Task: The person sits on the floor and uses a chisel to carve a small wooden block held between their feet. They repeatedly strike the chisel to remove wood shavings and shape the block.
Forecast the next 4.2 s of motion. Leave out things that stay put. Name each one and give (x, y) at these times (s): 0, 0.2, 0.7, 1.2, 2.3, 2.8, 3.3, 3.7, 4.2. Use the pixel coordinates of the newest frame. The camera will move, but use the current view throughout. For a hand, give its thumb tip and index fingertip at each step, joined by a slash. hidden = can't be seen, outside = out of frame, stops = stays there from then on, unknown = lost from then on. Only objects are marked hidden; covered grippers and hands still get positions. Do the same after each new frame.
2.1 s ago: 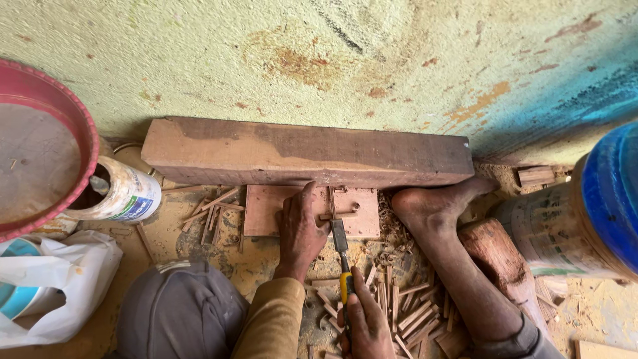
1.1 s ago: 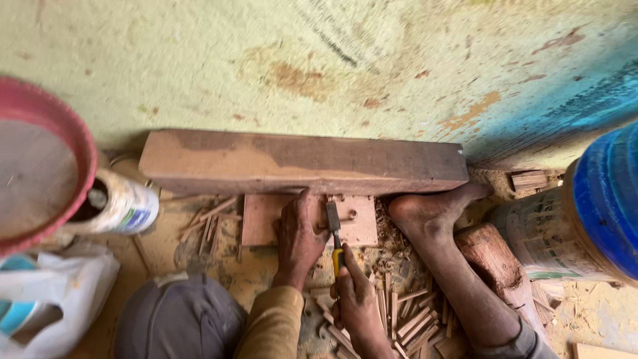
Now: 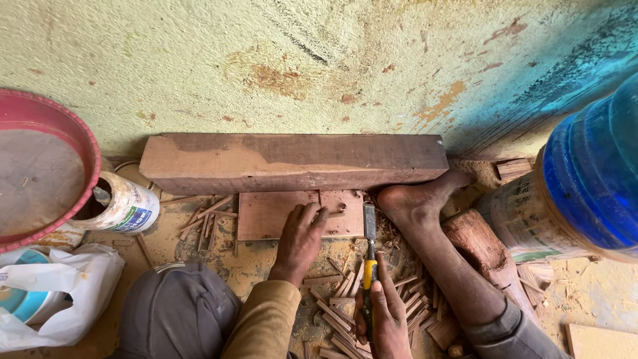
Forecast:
chisel with yellow and black handle: (370, 260) (369, 260) (348, 267) (333, 264) (326, 235) (343, 241) (373, 266) (355, 269) (334, 267)
left hand: (316, 223)/(324, 209) (321, 227)/(326, 216) (324, 225)/(309, 191) (320, 224)/(299, 184) (325, 223)/(297, 184) (326, 223)/(306, 192) (316, 226)/(323, 211) (326, 226)/(319, 200) (321, 224)/(303, 186)
right hand: (377, 282)/(382, 259) (375, 280)/(379, 257) (356, 292)/(360, 265) (337, 284)/(343, 263) (329, 253)/(335, 238) (345, 253)/(351, 235) (377, 283)/(383, 263) (360, 288)/(366, 266) (335, 285)/(345, 263)

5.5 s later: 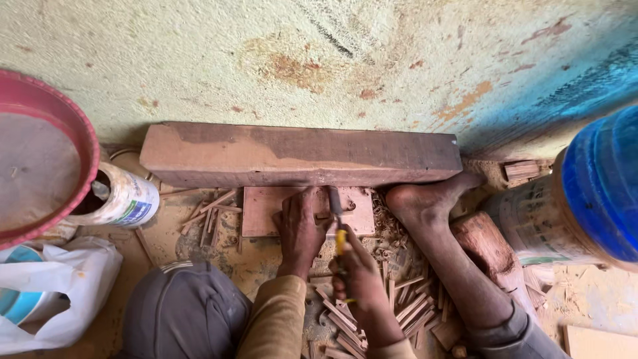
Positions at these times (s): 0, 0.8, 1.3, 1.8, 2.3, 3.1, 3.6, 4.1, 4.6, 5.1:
chisel with yellow and black handle: (341, 233) (365, 268) (346, 256) (341, 253) (337, 234) (399, 317) (395, 314) (391, 309) (386, 308) (383, 310)
left hand: (335, 221)/(311, 187) (330, 229)/(337, 214) (334, 225)/(310, 187) (333, 224)/(305, 182) (338, 221)/(306, 186) (326, 209)/(327, 198) (315, 189)/(319, 179) (326, 190)/(329, 178) (329, 190)/(324, 177) (314, 189)/(310, 180)
right hand: (347, 248)/(349, 229) (368, 284)/(373, 263) (347, 271)/(357, 251) (345, 264)/(347, 240) (339, 245)/(342, 226) (402, 302)/(403, 276) (398, 328)/(401, 296) (393, 327)/(399, 294) (389, 325)/(395, 295) (388, 325)/(391, 297)

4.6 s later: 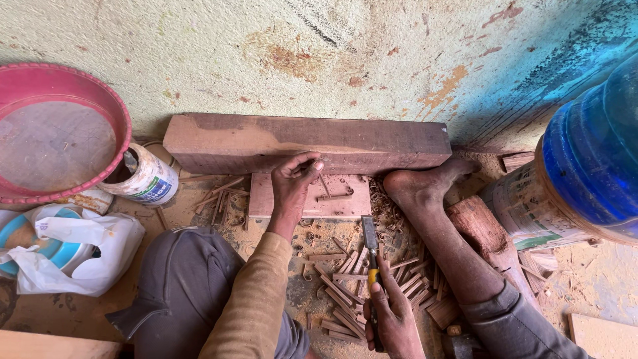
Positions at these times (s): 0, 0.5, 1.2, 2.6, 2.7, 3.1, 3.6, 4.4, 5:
chisel with yellow and black handle: (374, 269) (371, 271) (367, 268) (341, 216) (339, 216) (336, 210) (336, 210) (338, 214) (378, 245)
left hand: (321, 166)/(316, 156) (310, 169)/(306, 161) (310, 206)/(313, 197) (332, 203)/(314, 179) (332, 204)/(312, 176) (333, 201)/(310, 173) (333, 200)/(308, 175) (333, 198)/(306, 175) (326, 194)/(325, 178)
right hand: (374, 281)/(383, 260) (373, 281)/(379, 262) (368, 279)/(376, 260) (339, 229)/(347, 209) (337, 228)/(346, 208) (335, 217)/(340, 201) (337, 219)/(341, 203) (337, 217)/(341, 202) (384, 253)/(387, 234)

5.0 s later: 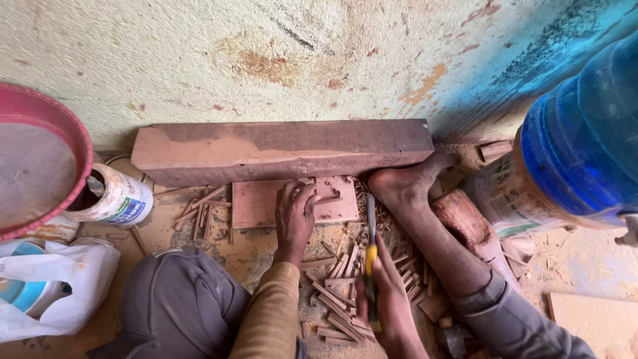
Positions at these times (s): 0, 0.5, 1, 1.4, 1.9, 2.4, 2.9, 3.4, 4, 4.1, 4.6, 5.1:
chisel with yellow and black handle: (372, 249) (373, 273) (366, 277) (411, 265) (449, 262) (437, 261) (421, 260) (415, 260) (406, 261) (404, 261) (397, 265) (392, 266)
thin wooden stick: (313, 191) (300, 182) (230, 177) hidden hidden hidden hidden hidden hidden hidden hidden hidden
thin wooden stick: hidden hidden hidden hidden (364, 253) (378, 238) (376, 231) (372, 221) (355, 210) (354, 209) stops
left hand: (314, 196)/(312, 181) (292, 161)/(290, 165) (232, 182)/(223, 185) (284, 232)/(286, 225) (343, 274)/(351, 274) (372, 250)/(389, 222) (371, 235)/(389, 206) (374, 232)/(381, 196) (361, 209)/(361, 185) (359, 207)/(358, 183) (353, 205)/(355, 182) (357, 212)/(361, 191)
right hand: (379, 258)/(380, 236) (376, 285)/(379, 259) (367, 288)/(369, 268) (393, 292)/(397, 275) (434, 282)/(435, 260) (423, 281)/(423, 263) (410, 282)/(408, 266) (402, 282)/(401, 265) (395, 284)/(394, 266) (393, 284)/(392, 267) (385, 285)/(385, 273) (381, 285)/(380, 275)

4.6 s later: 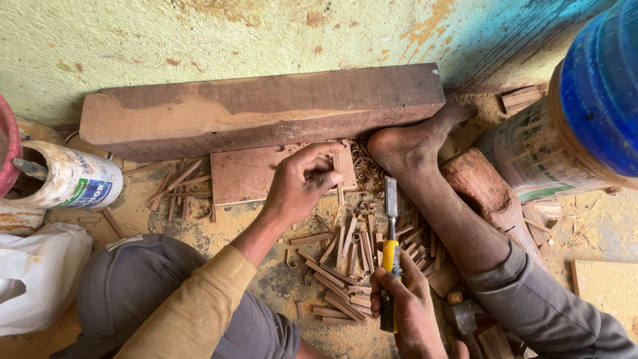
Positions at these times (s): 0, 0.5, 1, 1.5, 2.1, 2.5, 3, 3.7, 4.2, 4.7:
chisel with yellow and black handle: (391, 242) (385, 243) (383, 244) (382, 246) (376, 246) (357, 223) (348, 218) (321, 229) (314, 200) (306, 208)
thin wooden stick: (338, 177) (337, 178) (334, 178) (323, 164) (294, 159) (303, 158) (304, 158) (309, 160) (306, 157) (302, 156)
left hand: (338, 176)/(340, 149) (344, 184)/(347, 159) (344, 186)/(351, 162) (306, 156)/(309, 143) (289, 175)/(289, 169) (301, 178)/(291, 166) (308, 182)/(289, 162) (307, 183)/(279, 147) (306, 176)/(278, 145) (306, 174)/(275, 144)
right hand: (377, 265)/(379, 250) (372, 265)/(372, 253) (371, 267)/(374, 250) (370, 270)/(373, 253) (364, 271)/(368, 253) (346, 248)/(348, 237) (335, 244)/(346, 229) (314, 253)/(329, 213) (312, 218)/(324, 194) (302, 225)/(309, 191)

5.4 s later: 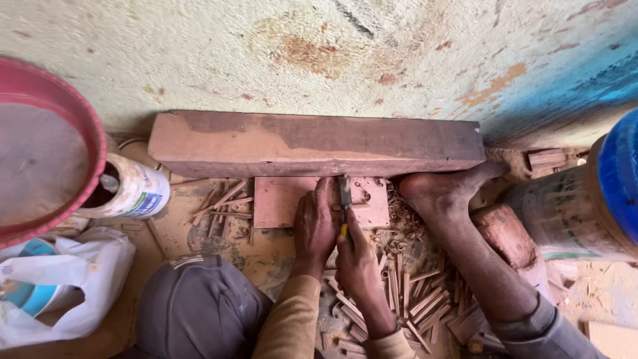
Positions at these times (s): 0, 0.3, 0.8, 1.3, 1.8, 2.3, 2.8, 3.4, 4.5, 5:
chisel with yellow and black handle: (346, 223) (356, 237) (370, 264) (356, 263) stops
left hand: (334, 208)/(320, 176) (348, 210)/(323, 176) (346, 214)/(320, 173) stops
right hand: (343, 241)/(347, 216) (353, 255)/(361, 227) (365, 287)/(378, 247) (352, 278)/(364, 246) (347, 274)/(362, 241) (347, 280)/(362, 247) (349, 279)/(363, 247) (353, 281)/(367, 248) (354, 279)/(366, 246) (352, 279)/(362, 245)

